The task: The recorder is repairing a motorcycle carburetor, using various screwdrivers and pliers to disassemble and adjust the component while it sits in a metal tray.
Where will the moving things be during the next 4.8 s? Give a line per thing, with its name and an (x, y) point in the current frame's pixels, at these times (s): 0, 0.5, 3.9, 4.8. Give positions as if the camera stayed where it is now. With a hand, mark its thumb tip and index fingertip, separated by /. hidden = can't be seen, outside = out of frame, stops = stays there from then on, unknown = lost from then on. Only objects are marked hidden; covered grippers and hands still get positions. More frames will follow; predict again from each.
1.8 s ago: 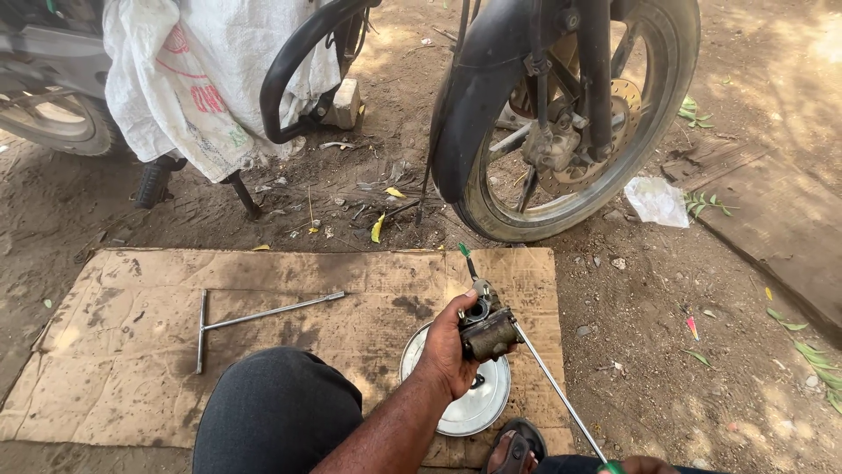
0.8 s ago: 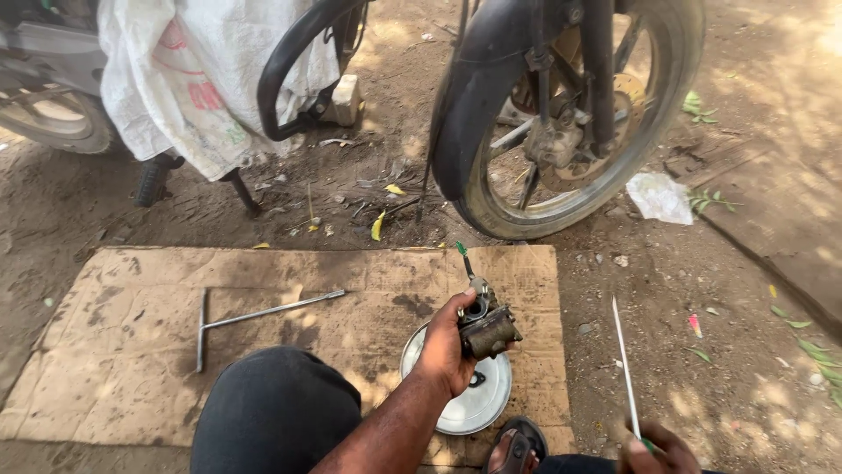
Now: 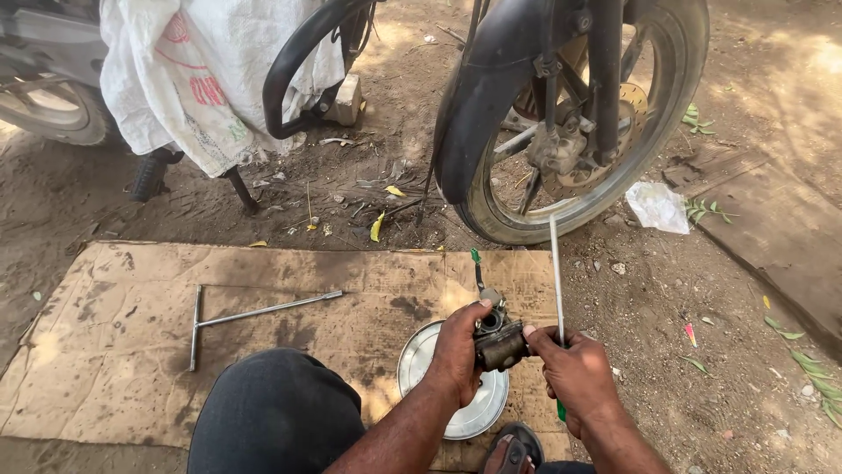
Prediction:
metal carburetor body with green-tipped wire: (497, 337) (483, 328) hidden (482, 324)
long screwdriver with green handle: (559, 316) (566, 323) hidden (444, 352)
left hand: (482, 302)/(491, 310) (463, 296)/(471, 308) unknown
right hand: (531, 330)/(532, 347) (530, 357)/(530, 361) unknown

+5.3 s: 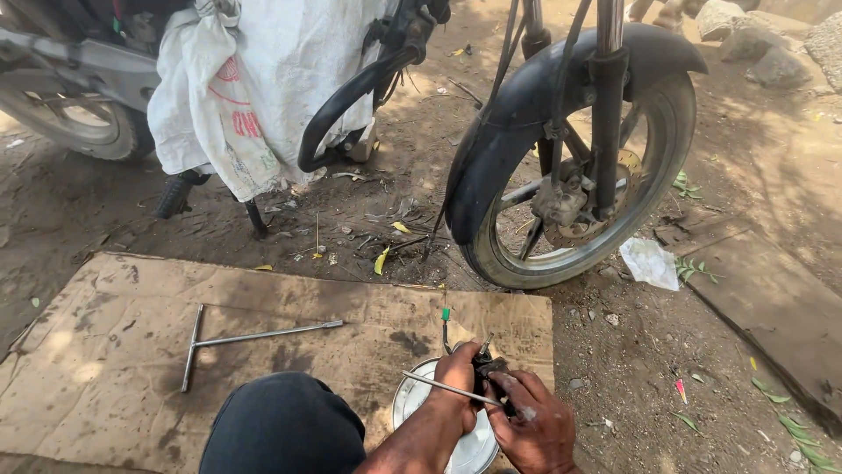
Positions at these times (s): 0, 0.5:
metal carburetor body with green-tipped wire: (485, 370) (470, 358)
long screwdriver with green handle: (460, 392) (520, 397)
left hand: (474, 339)/(482, 355) (451, 332)/(463, 340)
right hand: (487, 398)/(496, 372) (508, 401)/(514, 399)

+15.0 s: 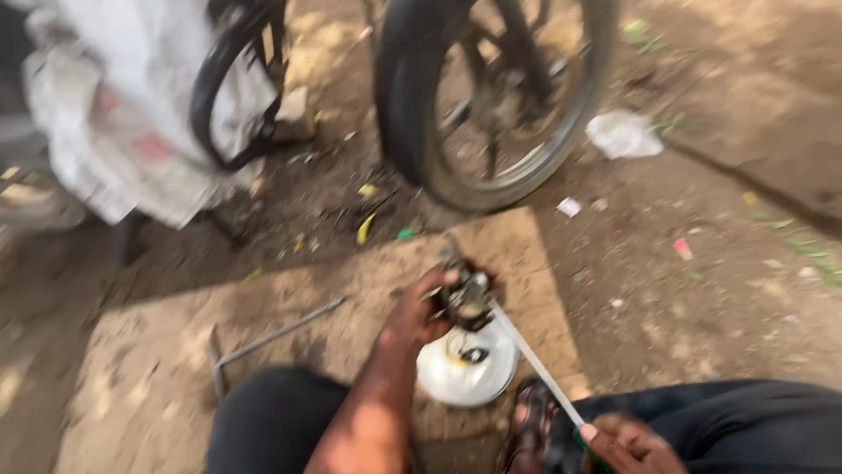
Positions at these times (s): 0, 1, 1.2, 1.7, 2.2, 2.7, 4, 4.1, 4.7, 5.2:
metal carburetor body with green-tipped wire: (464, 292) (464, 289) (468, 295) (468, 302) (461, 294) (468, 302) (471, 310) (470, 308) (474, 306) (462, 298)
long screwdriver with green handle: (547, 379) hidden hidden (513, 282) (519, 303) (600, 236) (578, 256) (586, 250) (511, 286) (532, 309)
dark metal carburetor float bowl: (470, 308) (469, 309) (473, 312) (471, 320) (466, 311) (474, 317) (479, 318) (482, 314) (489, 312) (505, 323)
left hand: (451, 276)/(475, 267) (452, 271)/(474, 260) (457, 275)/(478, 265) (460, 282)/(477, 271) (453, 275)/(470, 270) (460, 280)/(473, 275) (468, 279)/(474, 280) (465, 281)/(474, 284) (468, 279)/(472, 283) (456, 273)/(458, 278)

